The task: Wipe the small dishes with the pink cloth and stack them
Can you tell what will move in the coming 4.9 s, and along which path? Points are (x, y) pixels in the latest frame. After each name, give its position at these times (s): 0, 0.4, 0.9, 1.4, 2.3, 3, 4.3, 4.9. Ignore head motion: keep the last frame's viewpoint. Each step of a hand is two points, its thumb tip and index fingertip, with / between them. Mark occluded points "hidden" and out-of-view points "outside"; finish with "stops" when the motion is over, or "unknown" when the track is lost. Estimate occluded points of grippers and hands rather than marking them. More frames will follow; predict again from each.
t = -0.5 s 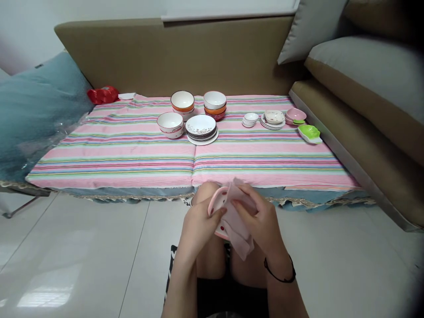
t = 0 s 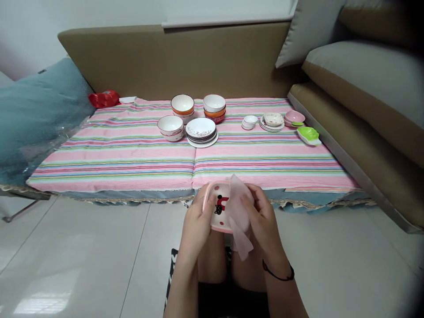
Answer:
pink square dish with cartoon cat: (224, 208) (229, 210) (235, 212) (230, 208) (220, 202) (200, 199) (193, 238) (215, 224)
pink cloth: (240, 215) (244, 216) (250, 218) (243, 208) (229, 206) (219, 199) (221, 273) (221, 256)

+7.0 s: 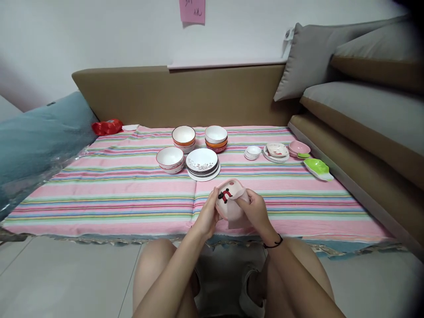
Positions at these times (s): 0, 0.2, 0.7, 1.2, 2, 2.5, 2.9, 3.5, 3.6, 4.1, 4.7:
pink square dish with cartoon cat: (229, 196) (231, 194) (232, 189) (229, 192) (223, 205) (222, 206) (221, 195) (223, 203) (223, 205) (222, 197) (225, 204)
left hand: (217, 187)/(228, 188) (219, 186)/(229, 186) (216, 185)/(225, 179) (216, 184)/(225, 181) (219, 185)/(219, 203) (217, 183)/(213, 204) (206, 182)/(211, 198) (215, 183)/(217, 202) (216, 184)/(217, 203) (210, 181)/(215, 196) (220, 183)/(222, 200)
right hand: (234, 196)/(242, 202) (239, 191)/(244, 200) (225, 197)/(228, 191) (231, 192)/(236, 198) (226, 197)/(233, 206) (228, 195)/(235, 202) (221, 201)/(221, 197) (223, 205)/(229, 204) (224, 202)/(230, 203) (223, 201)/(225, 199) (226, 198)/(233, 200)

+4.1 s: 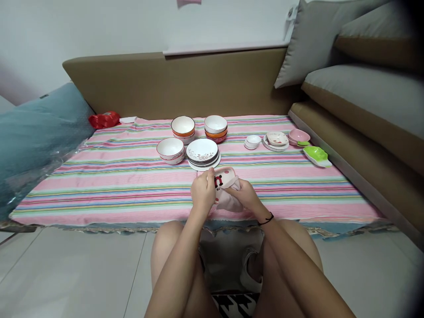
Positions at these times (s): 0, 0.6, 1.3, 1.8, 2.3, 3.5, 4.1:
pink square dish with cartoon cat: (222, 184) (225, 190) (230, 180) (234, 176) (230, 189) (227, 189) (231, 176)
pink cloth: (230, 198) (234, 197) (238, 195) (237, 194) (237, 197) (233, 201) (235, 193)
left hand: (211, 168)/(216, 182) (220, 169)/(222, 187) (218, 169)/(225, 174) (223, 176)/(225, 172) (221, 184)/(226, 179) (221, 176)/(227, 183) (222, 178)/(225, 180)
right hand: (223, 187)/(225, 186) (227, 185)/(233, 187) (234, 180)/(235, 182) (235, 179)/(239, 181) (235, 182)/(243, 188) (228, 188)/(234, 192) (233, 181)/(235, 180)

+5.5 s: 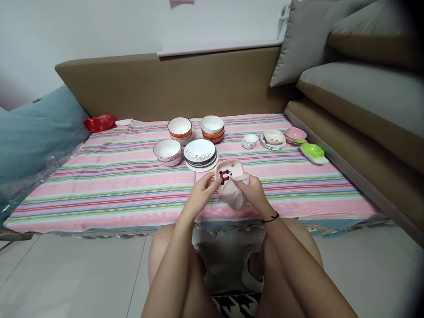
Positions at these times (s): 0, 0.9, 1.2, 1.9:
pink square dish with cartoon cat: (229, 176) (227, 187) (227, 183) (230, 180)
left hand: (222, 178)/(224, 179) (219, 181)/(218, 194) (217, 174)/(221, 175) (218, 174)/(224, 177)

